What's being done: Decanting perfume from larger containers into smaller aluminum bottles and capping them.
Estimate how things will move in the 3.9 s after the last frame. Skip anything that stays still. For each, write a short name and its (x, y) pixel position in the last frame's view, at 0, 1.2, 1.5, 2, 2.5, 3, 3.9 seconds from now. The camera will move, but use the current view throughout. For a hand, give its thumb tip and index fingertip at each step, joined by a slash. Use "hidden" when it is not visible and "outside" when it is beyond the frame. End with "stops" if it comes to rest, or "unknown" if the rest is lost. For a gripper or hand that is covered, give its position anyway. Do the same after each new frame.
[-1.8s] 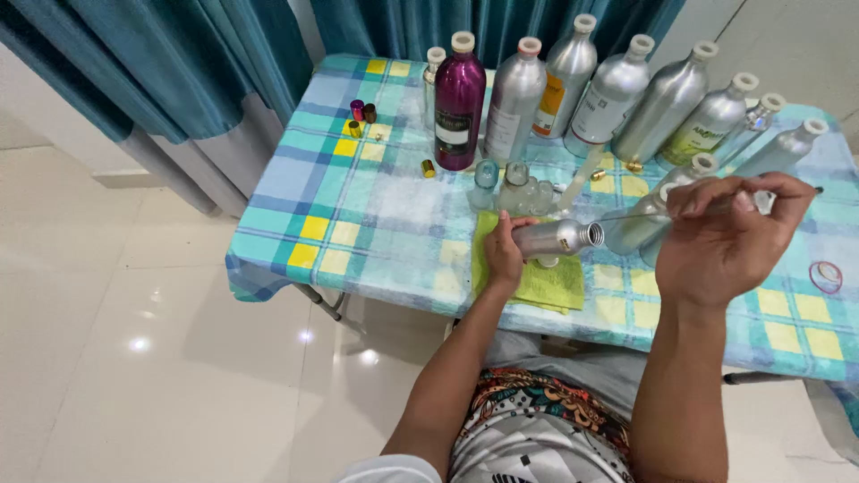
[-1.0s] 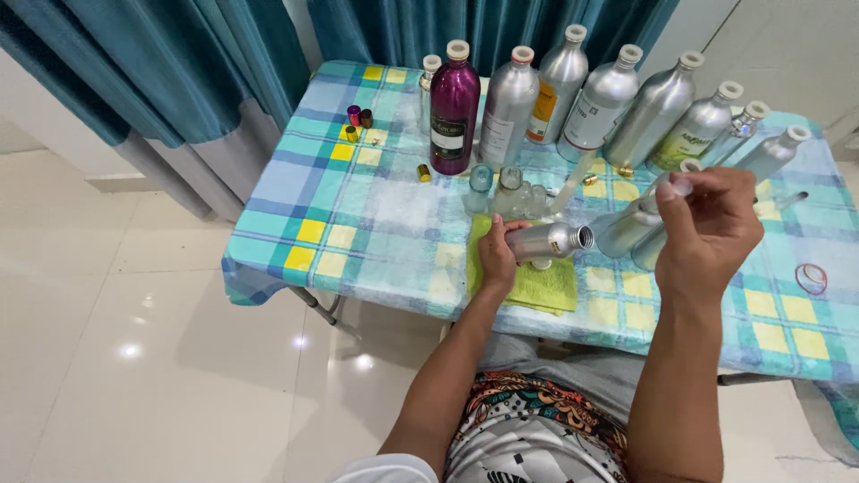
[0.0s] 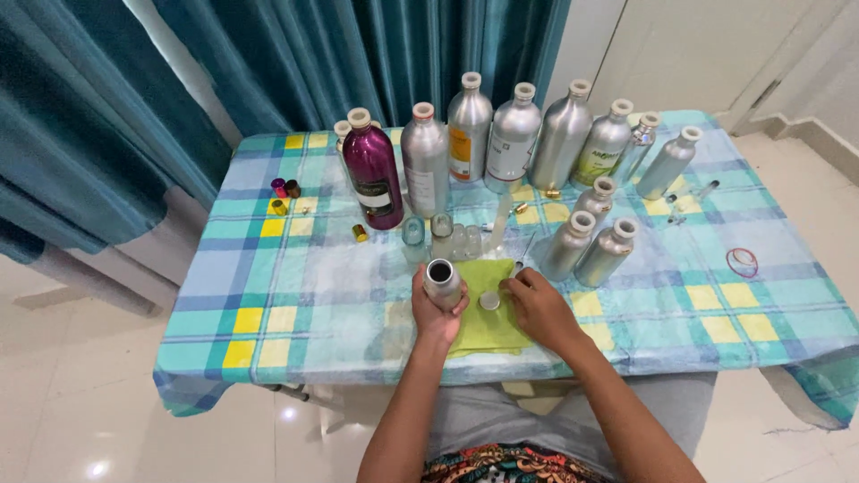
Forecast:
small aluminum bottle: (442, 284) (457, 283) (459, 285) stops
white bottle cap: (489, 301) (484, 264) (482, 268) (481, 275) stops
left hand: (420, 264)/(443, 274) (434, 262)/(449, 273) (436, 263)/(456, 273) (433, 263)/(460, 272) stops
right hand: (514, 290)/(505, 289) (477, 283)/(486, 244) (483, 278)/(473, 254) (474, 283)/(473, 258) (466, 298)/(485, 239) (478, 292)/(483, 244) (473, 289)/(488, 247)

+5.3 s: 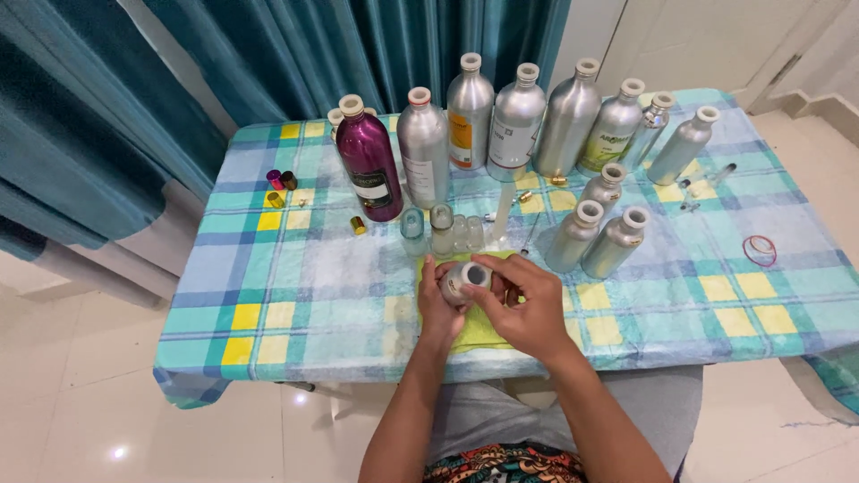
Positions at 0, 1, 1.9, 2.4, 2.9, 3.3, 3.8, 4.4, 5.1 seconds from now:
small aluminum bottle: (460, 283) (559, 193) (557, 206) stops
small aluminum bottle: (601, 192) (601, 192) (601, 192) (650, 138) (507, 238) (461, 276) stops
white bottle cap: (476, 275) hidden (571, 179) stops
white bottle cap: (613, 172) hidden hidden (674, 107) (536, 197) (470, 255) (462, 251) (483, 267) (473, 258)
left hand: (430, 257)/(460, 265) (430, 259)/(457, 259) (437, 260)/(456, 261) (439, 260)/(458, 260) (444, 259)/(470, 253) (444, 258)/(459, 266) stops
right hand: (468, 287)/(473, 260) (561, 166)/(567, 147) (617, 171)/(616, 155) (649, 116)/(659, 98) (522, 208)/(515, 179) (448, 261)/(464, 235) (466, 272)/(469, 272) (467, 272)/(490, 268) (457, 270)/(479, 221)

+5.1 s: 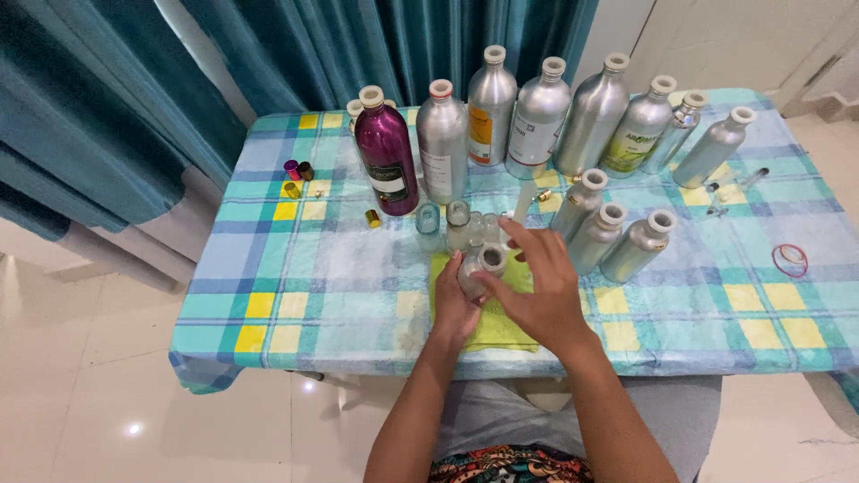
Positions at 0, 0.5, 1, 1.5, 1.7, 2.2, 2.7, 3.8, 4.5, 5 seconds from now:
small aluminum bottle: (478, 274) (479, 271) (479, 270) (475, 269) (467, 269) (462, 273) (465, 278) (471, 280) (456, 270) (454, 271)
white bottle cap: (493, 258) (495, 254) (496, 253) (493, 252) (532, 224) (512, 263) (498, 288) stops
clear syringe with long needle: (543, 261) (543, 261) (543, 261) (543, 261) (543, 261) (543, 261) (539, 265) (636, 266) (504, 255) (472, 267)
left hand: (461, 248)/(473, 256) (460, 249)/(474, 256) (460, 251)/(472, 260) (457, 247)/(471, 258) (455, 249)/(468, 261) (438, 253)/(463, 261) (438, 257)/(459, 265) (446, 259)/(463, 262) (434, 250)/(447, 253) (433, 249)/(448, 254)
right hand: (476, 269)/(500, 219) (481, 268)/(506, 223) (485, 264)/(506, 218) (480, 265)/(492, 221) (518, 237)/(533, 198) (496, 291)/(512, 293) (535, 289)/(546, 284) (678, 278)/(692, 269) (519, 261)/(516, 262) (485, 263)/(489, 266)

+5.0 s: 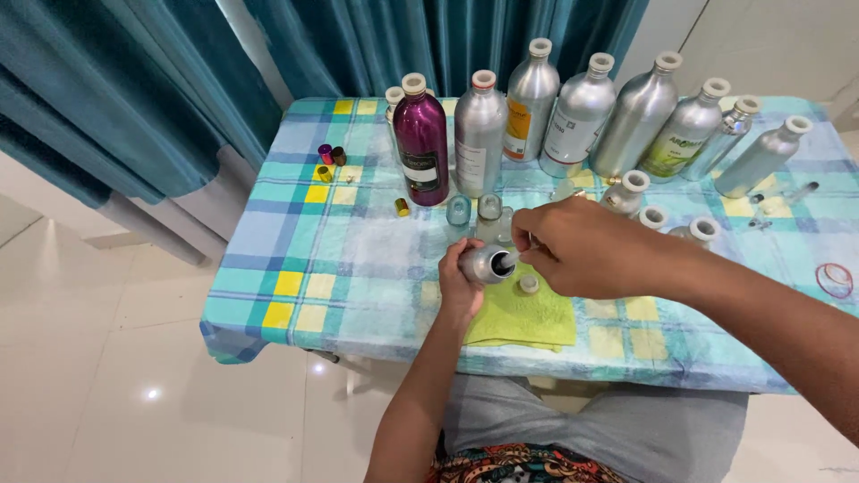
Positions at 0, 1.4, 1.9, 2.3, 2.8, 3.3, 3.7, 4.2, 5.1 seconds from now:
clear syringe with long needle: (511, 259) (516, 244) (519, 237) (522, 235) (525, 249) (739, 89) (661, 73) (608, 107) (554, 223)
right hand: (525, 256)/(528, 260) (525, 250)/(543, 239) (527, 245)/(559, 231) (524, 243)/(561, 227) (515, 256)/(510, 245) (840, 39)/(719, 77) (701, 17)/(641, 100) (622, 77)/(611, 121) (548, 220)/(558, 222)

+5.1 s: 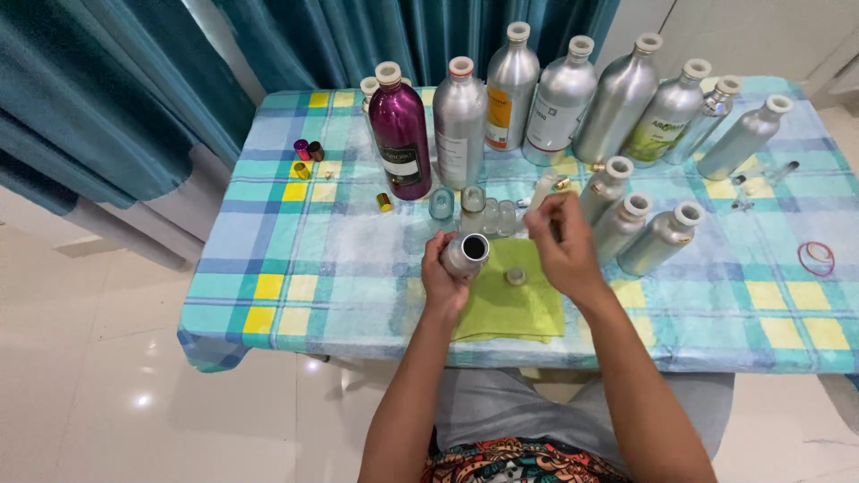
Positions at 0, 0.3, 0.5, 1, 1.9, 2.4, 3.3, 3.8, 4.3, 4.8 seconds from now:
white bottle cap: (515, 276) (515, 276) (517, 274) (520, 270) (483, 251) (484, 256) (487, 254) (488, 258) (487, 258) (497, 255)
clear syringe with long needle: (537, 215) (519, 249) hidden hidden hidden hidden hidden hidden hidden hidden
right hand: (531, 212)/(542, 213) (509, 252)/(517, 244) (510, 254)/(519, 251) (504, 278)/(518, 261) (476, 260)/(472, 236) (475, 267)/(479, 234) (482, 268)/(492, 230) (479, 272)/(501, 233) (486, 271)/(490, 231) (494, 261)/(489, 243)

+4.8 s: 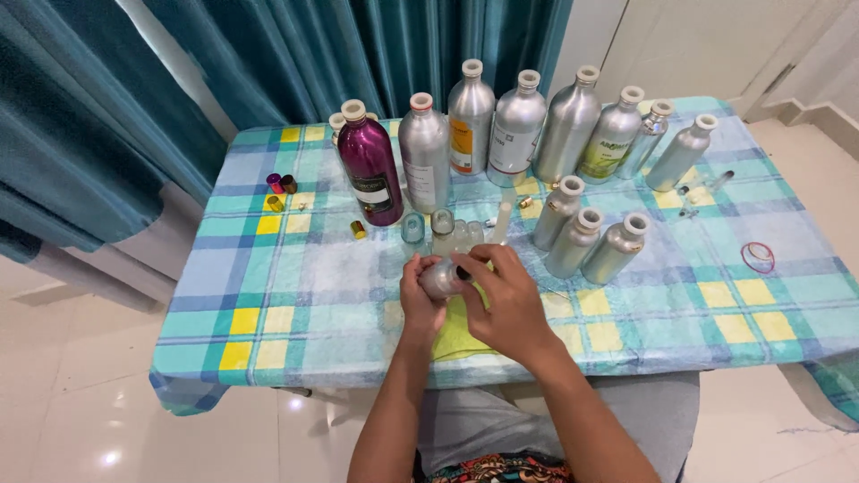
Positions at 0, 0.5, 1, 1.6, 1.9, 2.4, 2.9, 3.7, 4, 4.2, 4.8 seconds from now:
small aluminum bottle: (442, 279) (444, 281) (442, 278) (550, 184) (687, 85) (629, 191) (614, 202) stops
white bottle cap: (462, 271) (460, 278) (457, 272) (609, 130) (773, 14) (679, 120) (631, 174) stops
small blue-tinted glass bottle: (413, 236) (413, 236) (413, 236) (413, 236) (413, 236) (413, 236) (413, 236) (413, 236) (413, 236) (413, 236) (427, 258)
left hand: (415, 255)/(437, 262) (409, 257)/(436, 263) (408, 256)/(439, 261) (402, 262)/(424, 288) (401, 262)/(422, 292) (403, 260)/(423, 289) (406, 260)/(423, 289) (363, 251)/(378, 252) (398, 254)/(390, 211) (422, 261)/(413, 220) (413, 258)/(432, 245)
right hand: (460, 277)/(454, 260) (446, 291)/(460, 254) (449, 283)/(456, 261) (580, 142)/(594, 136) (730, 28)/(761, 21) (636, 165)/(651, 155) (615, 181)/(625, 168) (522, 291)/(537, 306) (483, 321)/(482, 322) (487, 320)/(481, 317) (498, 305)/(498, 304)

